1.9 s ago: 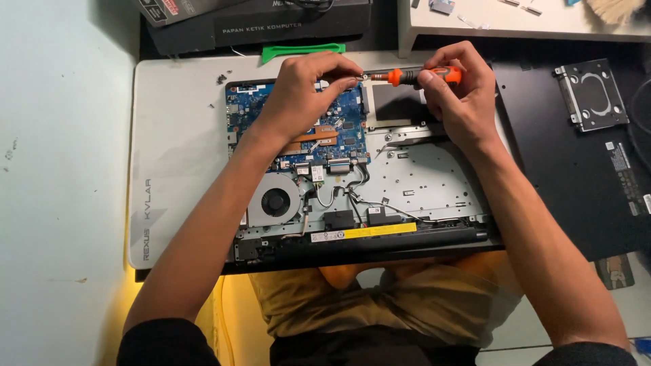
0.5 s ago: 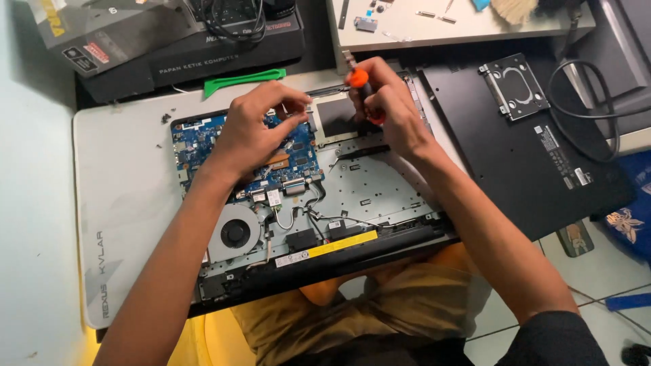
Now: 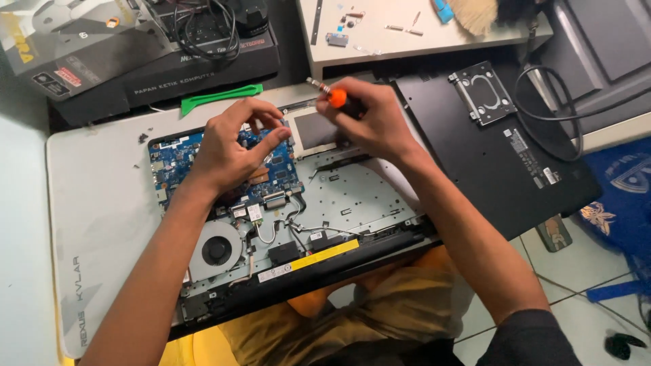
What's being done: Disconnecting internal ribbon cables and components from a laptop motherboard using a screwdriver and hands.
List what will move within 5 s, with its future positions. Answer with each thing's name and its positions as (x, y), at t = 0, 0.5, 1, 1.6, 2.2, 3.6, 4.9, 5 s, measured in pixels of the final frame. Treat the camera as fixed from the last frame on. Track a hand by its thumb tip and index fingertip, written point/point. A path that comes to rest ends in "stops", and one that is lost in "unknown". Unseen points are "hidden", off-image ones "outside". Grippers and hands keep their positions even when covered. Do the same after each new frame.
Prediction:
orange and black screwdriver: (344, 102) (433, 35) (349, 90) (340, 100) (334, 107) (227, 116) (132, 117) (123, 119)
left hand: (290, 138)/(282, 121) (275, 124)/(268, 136) (253, 106)/(264, 125) (291, 152)/(304, 139) (298, 164)/(299, 149) (145, 142)/(147, 146) (137, 144)/(158, 144) (141, 142)/(157, 138)
right hand: (323, 111)/(324, 105) (414, 33)/(420, 42) (364, 98)/(338, 72) (345, 101)/(328, 88) (340, 109)/(321, 97) (214, 119)/(222, 110) (125, 110)/(156, 101) (118, 127)/(147, 108)

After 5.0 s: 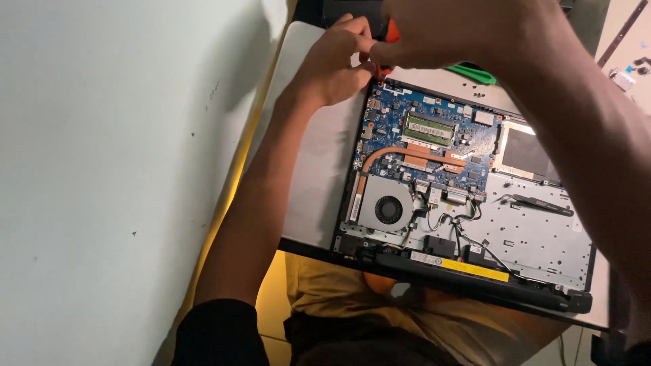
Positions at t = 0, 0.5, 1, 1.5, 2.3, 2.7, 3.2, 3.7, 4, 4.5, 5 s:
orange and black screwdriver: (390, 46) (396, 46) (395, 50) (409, 48) (399, 46) (406, 41) (406, 35) (403, 42) (403, 37) (409, 38) (411, 42)
left hand: (363, 69)/(379, 74) (377, 60)/(380, 77) (380, 60)/(380, 79) (375, 59)/(380, 78) (379, 63)/(377, 78) (382, 57)/(381, 78) (383, 58)/(380, 76) (386, 51)/(381, 75) (390, 51)/(376, 72) (384, 60)/(381, 77) (384, 57)/(382, 74)
right hand: (377, 50)/(421, 50) (388, 49)/(437, 44) (382, 54)/(419, 55) (384, 34)/(410, 31) (380, 42)/(404, 24) (390, 32)/(409, 17) (390, 47)/(400, 15) (377, 43)/(404, 23) (381, 41)/(402, 15) (397, 43)/(396, 13) (397, 35)/(406, 21)

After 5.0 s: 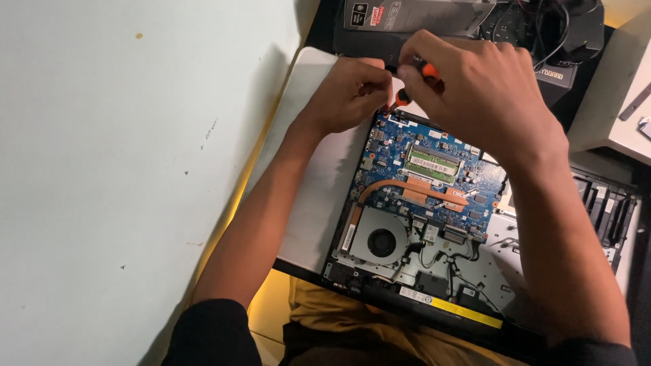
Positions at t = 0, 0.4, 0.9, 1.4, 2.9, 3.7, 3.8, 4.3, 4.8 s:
orange and black screwdriver: (417, 82) (416, 84) (417, 86) (516, 83) (612, 221) stops
left hand: (392, 90)/(389, 106) (393, 92)/(385, 107) (395, 90)/(386, 109) (392, 94)/(388, 109) (567, 217)/(569, 209) (478, 119)/(478, 120) (479, 119)/(478, 121) (462, 81)/(448, 88) (468, 101)/(472, 89)
right hand: (402, 76)/(414, 60) (400, 103)/(403, 61) (398, 88)/(415, 62) (517, 82)/(539, 73) (621, 224)/(623, 222) (616, 220)/(619, 219) stops

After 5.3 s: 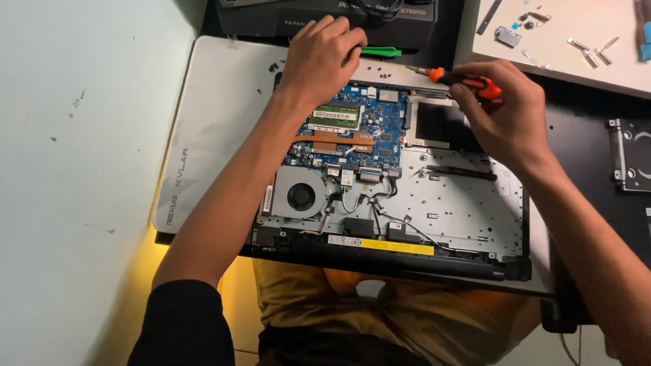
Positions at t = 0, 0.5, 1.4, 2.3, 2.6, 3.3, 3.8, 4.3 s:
orange and black screwdriver: (455, 79) (428, 70) (438, 83) (453, 80) (452, 80) (456, 87) (453, 89) (449, 90)
left hand: (357, 45)/(360, 45) (358, 46)/(361, 48) (385, 80)/(388, 66) (361, 31)/(369, 28) (281, 29)/(273, 45) (279, 64)/(276, 80) (291, 65)/(280, 76) (290, 61)/(272, 80)
right hand: (456, 89)/(458, 72) (428, 76)/(430, 61) (443, 88)/(442, 75) (454, 82)/(454, 74) (459, 77)/(454, 73) (479, 69)/(469, 78) (474, 71)/(465, 80) (471, 73)/(461, 79)

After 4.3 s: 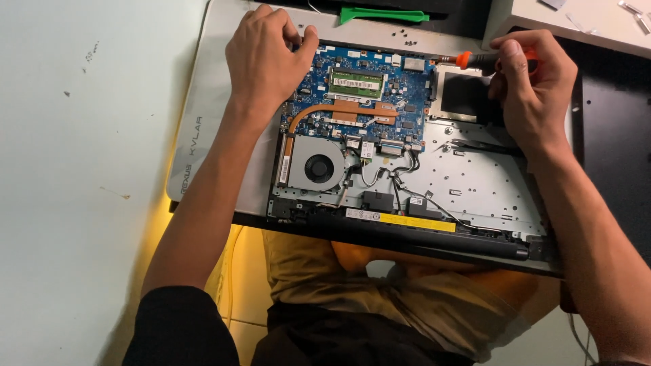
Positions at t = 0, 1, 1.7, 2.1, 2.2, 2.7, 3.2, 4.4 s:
orange and black screwdriver: (481, 61) (460, 89) (417, 75) (418, 66) (421, 65) (426, 67) stops
left hand: (310, 28)/(290, 49) (328, 39)/(314, 36) (394, 87)/(401, 94) (393, 83)/(401, 90) (387, 84)/(400, 94) (398, 70)/(401, 83) (401, 67)/(396, 79) (392, 64)/(395, 83)
right hand: (507, 42)/(494, 50) (466, 76)/(478, 74) (421, 71)/(471, 73) (407, 80)/(422, 75) (395, 56)/(424, 57) (417, 71)/(420, 41) (401, 77)/(432, 42) (414, 61)/(434, 34)

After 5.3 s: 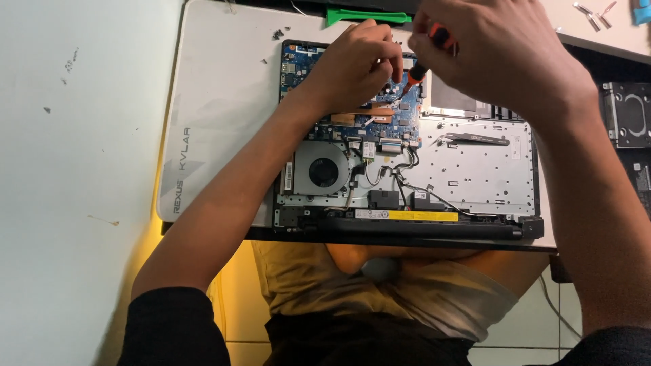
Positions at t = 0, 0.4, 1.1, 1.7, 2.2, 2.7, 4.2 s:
orange and black screwdriver: (425, 58) (425, 59) (375, 68) (382, 191) (423, 128) (403, 72) (390, 106)
left hand: (381, 63)/(390, 82) (385, 62)/(392, 81) (387, 80)/(392, 83) (383, 59)/(389, 79) (376, 70)/(382, 80) (357, 88)/(355, 84) (357, 125)/(359, 124)
right hand: (419, 50)/(427, 33) (414, 67)/(423, 31) (400, 86)/(421, 41) (369, 203)/(359, 154) (409, 138)/(423, 112) (404, 58)/(412, 42) (376, 97)/(393, 91)

